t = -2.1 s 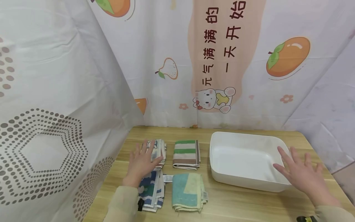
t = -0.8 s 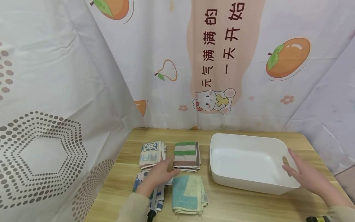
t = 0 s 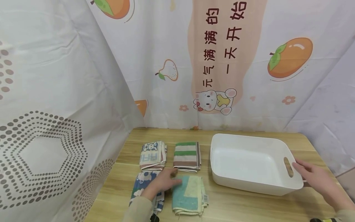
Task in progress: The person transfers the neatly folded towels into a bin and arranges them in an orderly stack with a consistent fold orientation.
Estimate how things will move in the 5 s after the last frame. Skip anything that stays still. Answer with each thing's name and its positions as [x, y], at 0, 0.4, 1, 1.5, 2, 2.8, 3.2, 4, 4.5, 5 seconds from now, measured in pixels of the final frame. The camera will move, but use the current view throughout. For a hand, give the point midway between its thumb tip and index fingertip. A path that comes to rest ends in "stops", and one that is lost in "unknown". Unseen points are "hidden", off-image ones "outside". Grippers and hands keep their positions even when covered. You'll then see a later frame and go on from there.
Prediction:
white plastic bin: [252, 164] [252, 164] [252, 164] [251, 164] [249, 165] [248, 165] [247, 165] [245, 165] [242, 166] [241, 166]
left hand: [178, 176] [177, 180] [176, 181] [177, 184] [176, 185] [177, 187] [177, 185] [178, 182] [179, 182] [182, 181]
right hand: [297, 164] [298, 165] [298, 166] [297, 167] [295, 167] [294, 167] [292, 167] [288, 167] [285, 167] [284, 167]

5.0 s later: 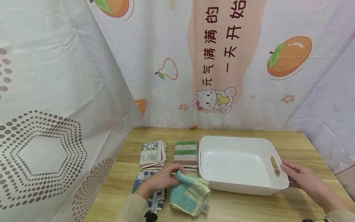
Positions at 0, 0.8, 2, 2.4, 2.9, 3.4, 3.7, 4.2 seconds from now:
teal and yellow towel: [190, 194] [194, 192] [201, 179] [204, 175] [210, 168] [214, 165] [216, 164] [220, 164]
left hand: [182, 180] [185, 178] [190, 166] [194, 161] [198, 155] [202, 153] [204, 152] [207, 152]
right hand: [284, 165] [283, 166] [284, 155] [272, 151] [256, 150] [243, 151] [239, 153] [235, 154]

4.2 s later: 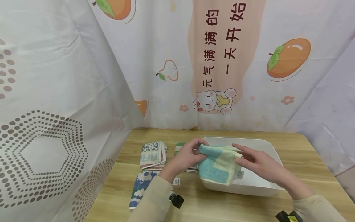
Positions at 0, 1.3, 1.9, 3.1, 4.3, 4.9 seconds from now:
teal and yellow towel: [220, 164] [227, 156] [229, 153] [231, 153] [232, 156] [232, 158]
left hand: [207, 153] [214, 144] [217, 143] [220, 144] [222, 149] [222, 152]
right hand: [235, 154] [239, 155] [241, 151] [241, 149] [241, 154] [242, 157]

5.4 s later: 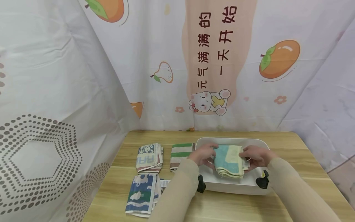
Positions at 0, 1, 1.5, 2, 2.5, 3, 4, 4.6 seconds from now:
teal and yellow towel: [229, 161] [228, 167] stops
left hand: [217, 153] [217, 157] [217, 159] [217, 155] [217, 153] [212, 145] [181, 146] [172, 148]
right hand: [238, 158] [237, 163] [238, 164] [241, 161] [242, 158] [244, 152] [258, 150] [266, 150]

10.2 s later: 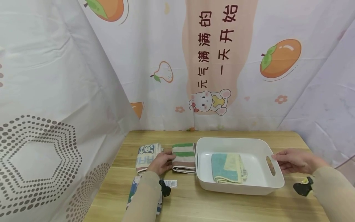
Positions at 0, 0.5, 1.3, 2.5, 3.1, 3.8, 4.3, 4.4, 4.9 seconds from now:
green and brown striped towel: [184, 158] [183, 158] [183, 157] [183, 158] [184, 158] [183, 158] [183, 158] [183, 157] [183, 148]
left hand: [173, 155] [172, 156] [173, 156] [173, 159] [174, 158] [175, 156] [174, 155] [174, 154] [174, 146]

